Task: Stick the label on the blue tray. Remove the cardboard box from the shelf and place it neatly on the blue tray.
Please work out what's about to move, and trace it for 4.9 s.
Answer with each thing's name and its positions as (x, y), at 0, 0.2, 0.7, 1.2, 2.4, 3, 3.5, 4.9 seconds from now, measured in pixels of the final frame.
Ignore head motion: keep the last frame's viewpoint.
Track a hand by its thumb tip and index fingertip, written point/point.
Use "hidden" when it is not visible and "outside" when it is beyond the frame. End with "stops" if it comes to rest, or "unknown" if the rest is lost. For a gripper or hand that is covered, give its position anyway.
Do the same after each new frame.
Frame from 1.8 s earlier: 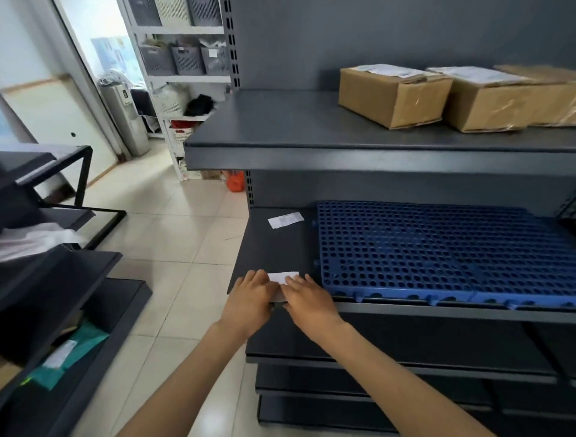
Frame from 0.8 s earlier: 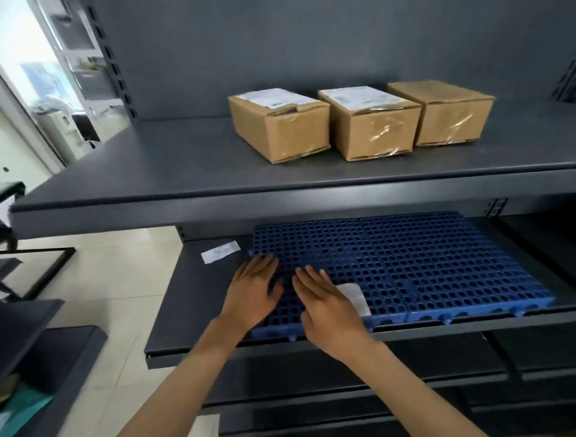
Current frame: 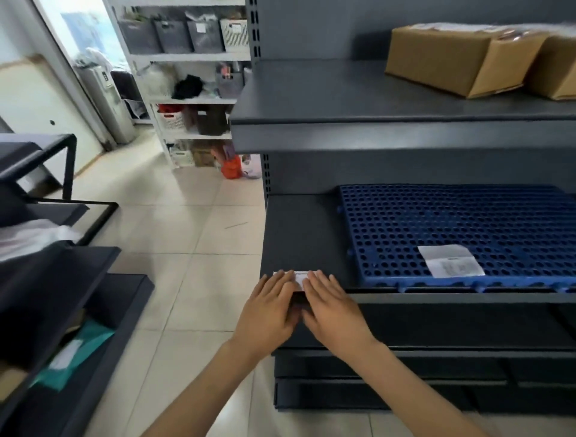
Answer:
narrow white paper label: (298, 278) (303, 289) (479, 273) outside outside stops
small cardboard box with yellow-marked shipping label: (464, 59) (464, 59) (464, 59) (464, 59) (464, 46) (572, 33) (558, 233) (384, 196)
small taped cardboard box with shipping label: (553, 63) (553, 63) (553, 63) (553, 63) (554, 51) outside outside (501, 165)
left hand: (296, 304)/(300, 283) (287, 305)/(302, 289) (465, 287)/(483, 273) outside (515, 83)/(514, 7) outside outside (534, 214)/(545, 193)
right hand: (304, 310)/(308, 277) (320, 320)/(309, 297) (504, 293)/(496, 276) outside (544, 86)/(560, 15) outside outside (538, 189)/(527, 184)

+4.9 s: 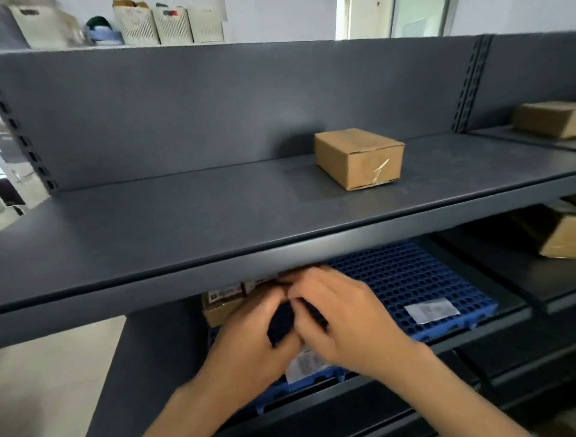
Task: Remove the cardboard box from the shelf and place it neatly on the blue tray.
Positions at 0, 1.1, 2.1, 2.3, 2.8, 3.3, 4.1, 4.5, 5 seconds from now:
small cardboard box with yellow-marked shipping label: (221, 305) (221, 305) (219, 295) (224, 293) (235, 289) stops
small taped cardboard box with shipping label: (259, 286) hidden (267, 291) (269, 291) (264, 283) stops
small plain cardboard box: (359, 159) (436, 291) (305, 281) (298, 283) (305, 275) stops
small plain taped cardboard box: (546, 119) (546, 119) (546, 119) (546, 119) (546, 119) (546, 119) (564, 114) (573, 111) outside
left hand: (305, 326)/(306, 304) (482, 397)/(504, 328) (264, 305)/(251, 271) (262, 313)/(251, 280) (307, 314)/(305, 284) outside outside outside outside
right hand: (295, 304)/(288, 299) (507, 379)/(511, 317) (327, 288)/(312, 265) (309, 295)/(300, 274) (349, 295)/(340, 274) outside outside outside outside

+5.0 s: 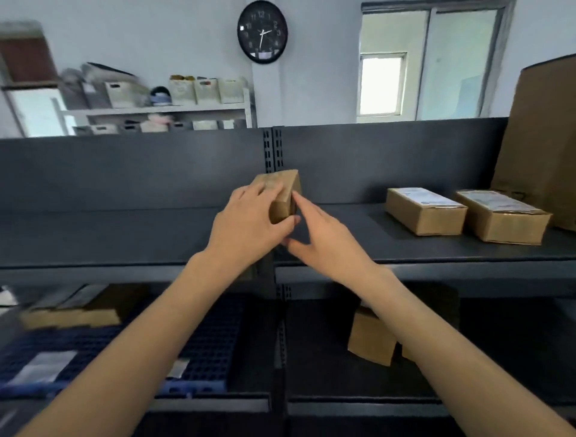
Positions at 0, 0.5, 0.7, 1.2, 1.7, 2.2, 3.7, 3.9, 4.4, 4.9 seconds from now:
small plain taped cardboard box: (280, 194) outside outside outside (30, 313) hidden hidden hidden hidden hidden
small cardboard box with white shipping label: (502, 215) (502, 215) (502, 215) (502, 215) (502, 215) (502, 215) (502, 215) (513, 216) (477, 162) (99, 267)
left hand: (299, 215)/(283, 180) outside outside outside (5, 308)/(5, 309) (16, 312)/(28, 308) (512, 239)/(524, 190) (517, 235)/(520, 188) (480, 194)/(485, 149) (101, 328)/(108, 257)
right hand: (281, 239)/(293, 188) outside outside outside (11, 309)/(33, 301) (24, 324)/(46, 299) (515, 251)/(544, 213) (526, 240)/(554, 195) (502, 191)/(507, 151) (128, 314)/(107, 258)

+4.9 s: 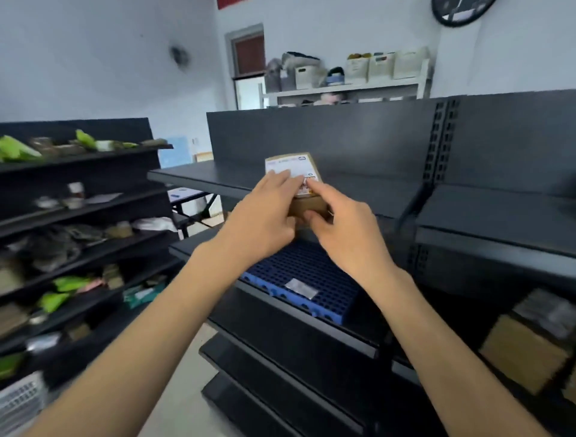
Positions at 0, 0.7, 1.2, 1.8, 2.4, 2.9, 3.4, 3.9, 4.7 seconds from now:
small plain taped cardboard box: hidden (237, 218) (237, 218) (237, 218) (240, 221) (246, 225) (242, 222) (235, 216) (235, 216)
small cardboard box with white shipping label: (297, 183) (228, 225) (254, 223) (253, 230) (255, 227) (259, 229) (259, 227) (251, 222) (251, 222)
left hand: (291, 219)/(302, 179) (219, 243)/(227, 220) (247, 218)/(249, 219) (245, 220)/(247, 217) (229, 219)/(233, 208) (232, 223)/(237, 209) (227, 217)/(228, 198) (251, 246)/(264, 225) outside
right hand: (308, 214)/(305, 175) (220, 240)/(222, 219) (251, 217)/(255, 218) (248, 225)/(256, 219) (246, 226)/(248, 221) (251, 226)/(253, 220) (244, 224)/(250, 213) (261, 247)/(275, 225) outside

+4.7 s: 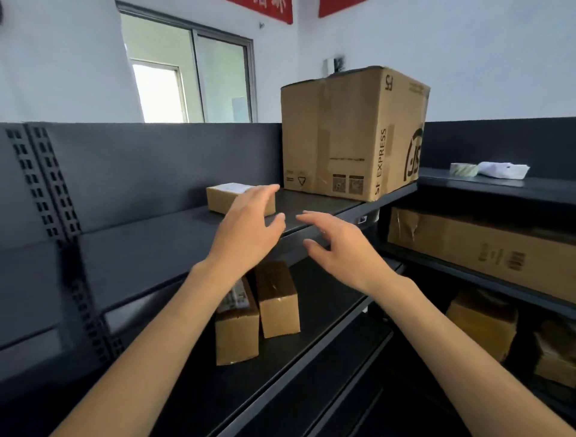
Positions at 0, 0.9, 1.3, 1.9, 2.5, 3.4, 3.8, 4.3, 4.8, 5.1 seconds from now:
small cardboard box with yellow-marked shipping label: (234, 198) (230, 191) (78, 364) hidden outside outside outside outside outside outside
left hand: (283, 213)/(277, 182) (257, 211)/(241, 184) (186, 413)/(97, 340) unknown
right hand: (305, 243)/(296, 212) (258, 210)/(241, 181) (200, 397)/(149, 323) unknown

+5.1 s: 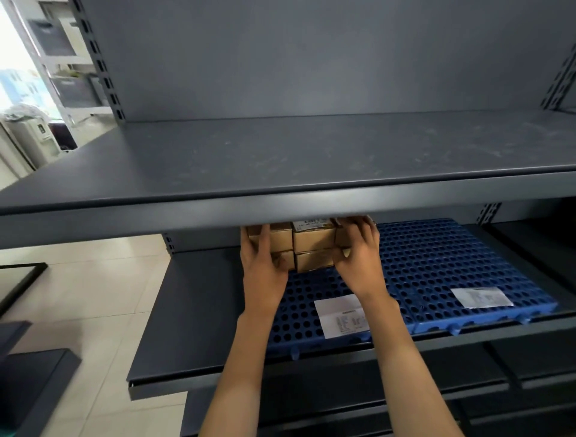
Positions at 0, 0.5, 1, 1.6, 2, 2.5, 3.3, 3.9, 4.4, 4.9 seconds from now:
small plain taped cardboard box: (273, 237) (280, 237) (288, 240) stops
long cardboard box with barcode label: hidden hidden outside outside outside outside (497, 250) (403, 241) (397, 247) (392, 256)
left hand: (286, 255)/(266, 217) (288, 243)/(272, 210) (514, 270)/(513, 234) outside outside outside outside (462, 264)/(460, 233) (444, 263)/(442, 230) (518, 261)/(514, 229)
right hand: (337, 251)/(339, 219) (357, 242)/(356, 217) outside outside outside outside outside (455, 257)/(464, 221) (432, 257)/(437, 229) (516, 270)/(524, 249)

